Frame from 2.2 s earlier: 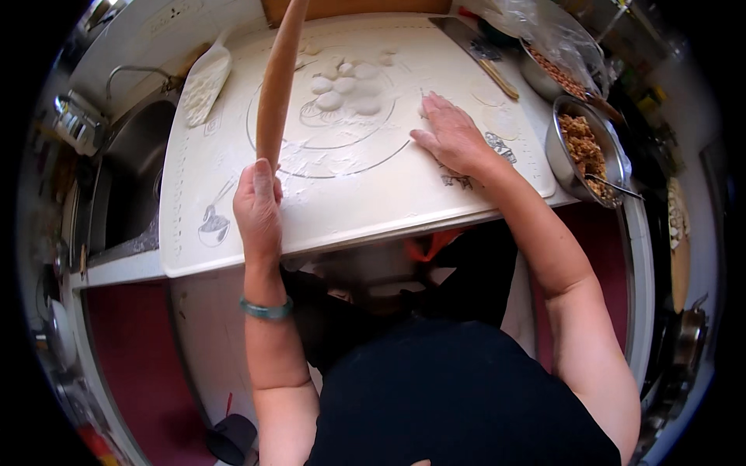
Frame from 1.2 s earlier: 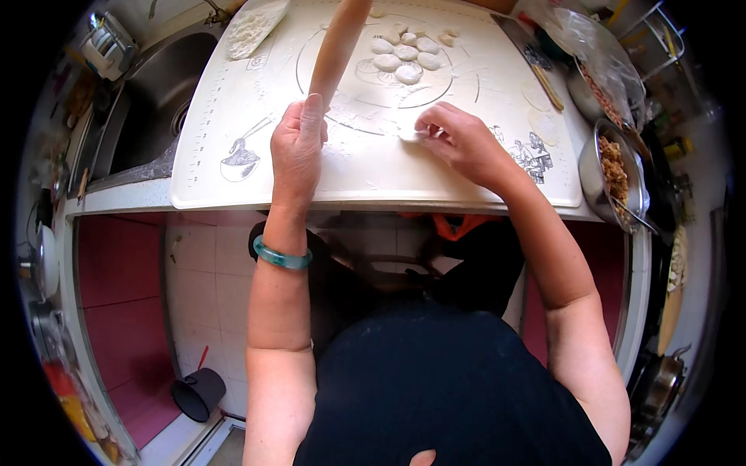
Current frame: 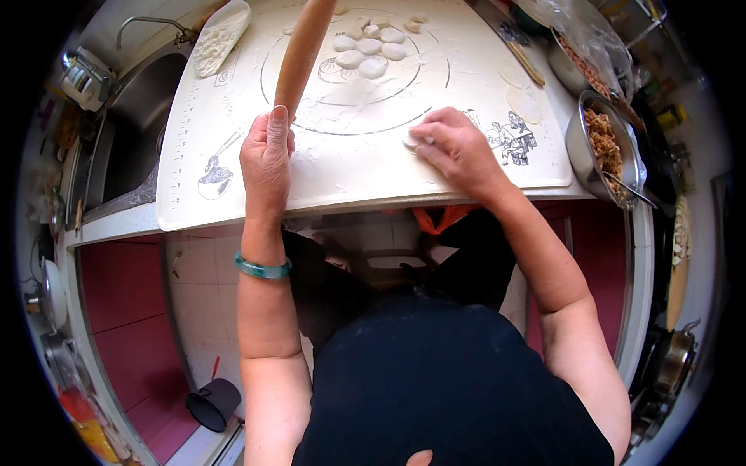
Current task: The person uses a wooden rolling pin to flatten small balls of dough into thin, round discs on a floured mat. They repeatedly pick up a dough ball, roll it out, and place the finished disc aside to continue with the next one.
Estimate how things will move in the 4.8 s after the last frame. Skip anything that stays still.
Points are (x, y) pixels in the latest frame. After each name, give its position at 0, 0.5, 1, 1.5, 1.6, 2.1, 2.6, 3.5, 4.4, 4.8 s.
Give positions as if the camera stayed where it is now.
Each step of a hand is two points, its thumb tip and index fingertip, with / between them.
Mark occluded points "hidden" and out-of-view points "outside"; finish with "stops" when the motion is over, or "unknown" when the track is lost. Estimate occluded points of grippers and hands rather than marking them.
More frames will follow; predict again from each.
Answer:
wooden rolling pin: (303, 49) (349, 58) (408, 156) (410, 137) (415, 156) (422, 170) (421, 171) (421, 155) (419, 160) (414, 131)
small round piece of dough: (414, 140) (417, 160) (417, 157) (418, 155) (421, 155) hidden hidden (424, 146) (418, 155) (415, 158)
left hand: (277, 106)/(295, 119) (311, 121)/(307, 135) (350, 185)/(334, 166) (347, 148)/(346, 112) (345, 173)/(349, 132) (354, 200)/(355, 151) (355, 198)/(354, 149) (360, 180)/(356, 130) (354, 184)/(355, 136) (356, 136)/(353, 93)
right hand: (427, 141)/(421, 129) (431, 185)/(426, 146) (466, 169)/(472, 120) (451, 174)/(478, 117) (456, 201)/(483, 136) (468, 216)/(488, 151) (468, 216)/(487, 150) (469, 202)/(484, 139) (470, 205)/(487, 143) (463, 156)/(473, 105)

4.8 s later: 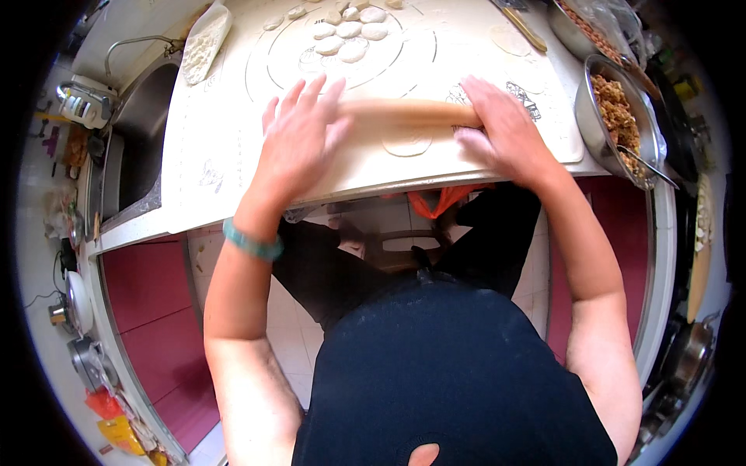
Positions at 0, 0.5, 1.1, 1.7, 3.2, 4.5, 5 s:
wooden rolling pin: (403, 112) (404, 116) (406, 151) (400, 126) (392, 110) (394, 132) (394, 125)
left hand: (342, 123)/(336, 80) (347, 136)/(339, 91) (348, 204)/(341, 150) (344, 152)/(334, 103) (342, 148)/(330, 121) (341, 175)/(331, 123) (342, 156)/(331, 108)
right hand: (458, 134)/(467, 78) (458, 147)/(464, 86) (462, 206)/(469, 130) (454, 162)/(462, 96) (445, 120)/(454, 65) (451, 179)/(456, 105) (452, 170)/(460, 100)

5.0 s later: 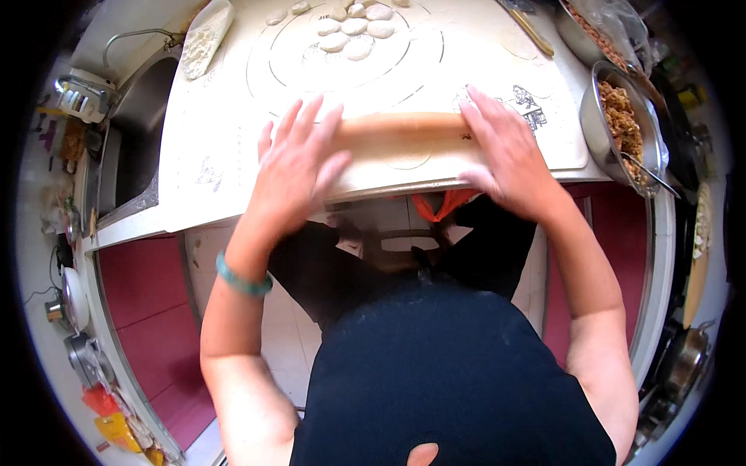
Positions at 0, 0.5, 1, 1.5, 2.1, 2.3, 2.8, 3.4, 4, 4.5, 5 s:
wooden rolling pin: (399, 125) (395, 125) (395, 118) (395, 119) (386, 105) (380, 97) (346, 89) (395, 136) (400, 130) (417, 133) (421, 145)
small round piece of dough: (407, 153) (405, 152) (409, 148) (401, 120) (404, 148) (404, 148) (406, 140) (404, 126) hidden hidden hidden
left hand: (344, 155)/(333, 106) (342, 157)/(327, 107) (339, 147)/(324, 100) (341, 147)/(323, 98) (334, 128)/(320, 89) (328, 123)/(318, 101) (285, 138)/(270, 125) (331, 145)/(326, 124) (340, 146)/(338, 100) (349, 143)/(357, 99) (347, 178)/(352, 123)
right hand: (456, 173)/(466, 101) (454, 165)/(463, 94) (448, 145)/(456, 78) (450, 149)/(460, 82) (437, 112)/(445, 64) (427, 138)/(425, 104) (415, 179)/(416, 139) (466, 192)/(478, 131) (468, 194)/(481, 125) (473, 209)/(499, 143) (480, 201)/(503, 133)

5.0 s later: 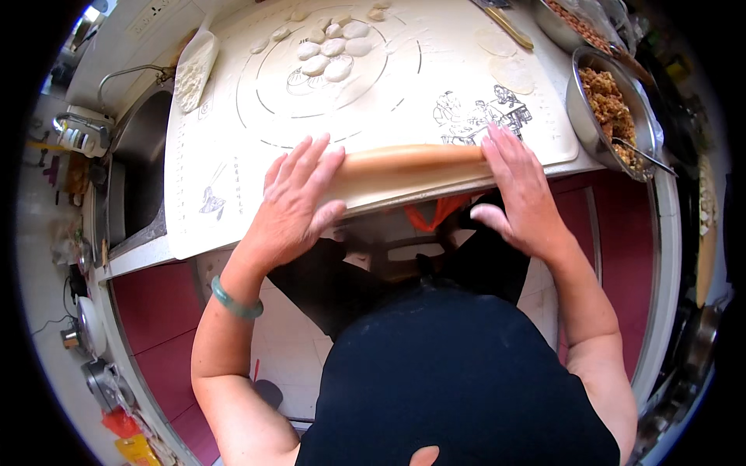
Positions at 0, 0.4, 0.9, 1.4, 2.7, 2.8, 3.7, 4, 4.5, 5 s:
wooden rolling pin: (406, 157) (377, 104) (186, 99) (191, 88) (206, 94) (204, 97) (215, 95) (260, 76) (363, 131) (374, 114)
small round piece of dough: hidden (393, 144) (392, 142) (405, 113) (468, 28) stops
small round piece of dough: (338, 70) (338, 70) (338, 70) (338, 70) (373, 88) (378, 84) (387, 133) stops
left hand: (338, 197)/(337, 145) (324, 155)/(312, 135) (242, 144)/(244, 155) (249, 145)/(247, 155) (253, 136)/(257, 146) (254, 136)/(256, 147) (261, 139)/(262, 149) (282, 142)/(275, 155) (321, 172)/(296, 165) (318, 133)/(307, 98)
right hand: (471, 206)/(486, 134) (450, 94)/(455, 73) (391, 118)/(392, 105) (418, 95)/(409, 87) (374, 86)/(362, 72) (375, 80)/(365, 69) (396, 141)/(386, 125) (410, 145)/(389, 125) (443, 134)/(438, 89) (428, 134)/(440, 76)

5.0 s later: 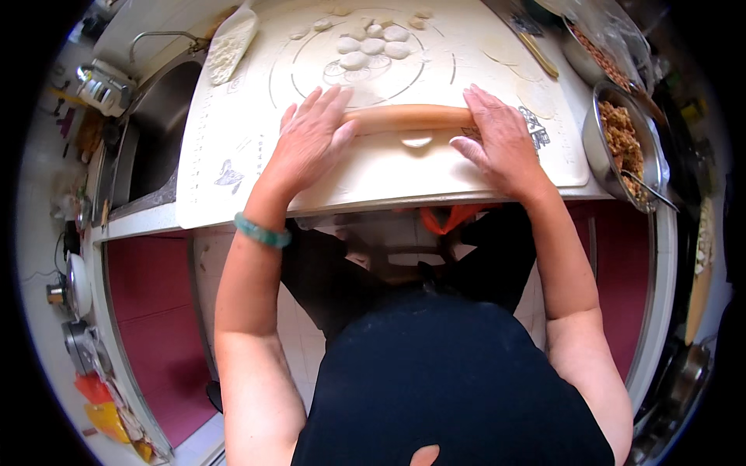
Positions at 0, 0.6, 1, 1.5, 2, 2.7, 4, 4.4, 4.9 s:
wooden rolling pin: (406, 116) (413, 123) (409, 113) (414, 110) (416, 115) (421, 151) (296, 57) (293, 58) (301, 59)
small round piece of dough: (416, 137) (418, 145) (416, 141) (418, 138) (418, 144) (420, 133) (425, 149) (455, 108) (398, 141)
left hand: (350, 125)/(343, 91) (353, 141)/(349, 100) (350, 122)/(342, 87) (352, 119)/(350, 84) (356, 123)/(348, 86) (357, 193)/(355, 141) (293, 126)/(306, 123) (289, 124)/(304, 120) (297, 126)/(307, 128)
right hand: (453, 143)/(472, 91) (463, 152)/(475, 100) (454, 124)/(466, 80) (460, 128)/(471, 79) (465, 134)/(470, 85) (473, 198)/(481, 130) (432, 132)/(437, 125) (462, 104)/(464, 103) (400, 142)/(402, 141)

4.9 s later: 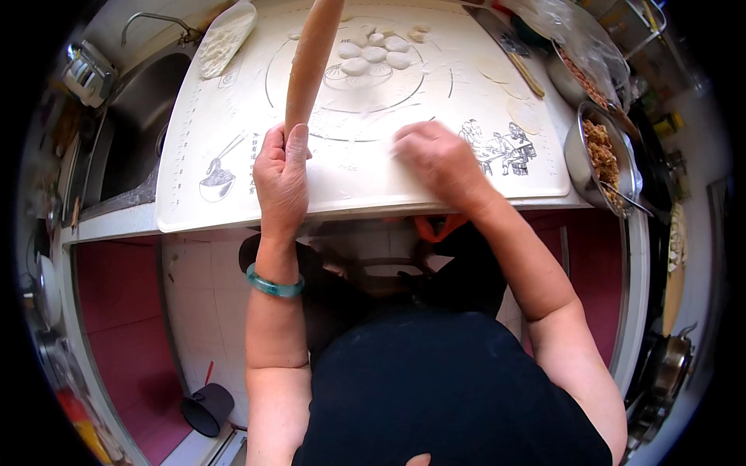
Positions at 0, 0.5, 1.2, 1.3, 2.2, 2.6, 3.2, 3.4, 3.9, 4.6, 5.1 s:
wooden rolling pin: (311, 56) (312, 62) (379, 90) (385, 116) (417, 176) (417, 177) (419, 171) (409, 122) (413, 123) (424, 165) (424, 163)
small round piece of dough: (400, 149) (388, 168) (420, 155) (420, 155) (421, 169) (421, 175) (424, 165) (425, 161) (425, 161) hidden hidden
left hand: (301, 126)/(307, 129) (302, 125)/(307, 123) (331, 151)/(318, 140) (332, 158)/(320, 143) (345, 206)/(347, 156) (349, 210)/(352, 161) (351, 205)/(353, 155) (352, 133)/(347, 94) (353, 132)/(348, 93) (358, 205)/(359, 155) (359, 202)/(361, 149)
right hand: (400, 151)/(403, 149) (398, 155)/(398, 151) (455, 161)/(452, 117) (469, 153)/(471, 107) (461, 212)/(477, 148) (461, 220)/(475, 152) (464, 209)/(474, 148) (455, 140)/(463, 96) (456, 142)/(466, 96) (470, 206)/(479, 145) (470, 209)/(480, 146)

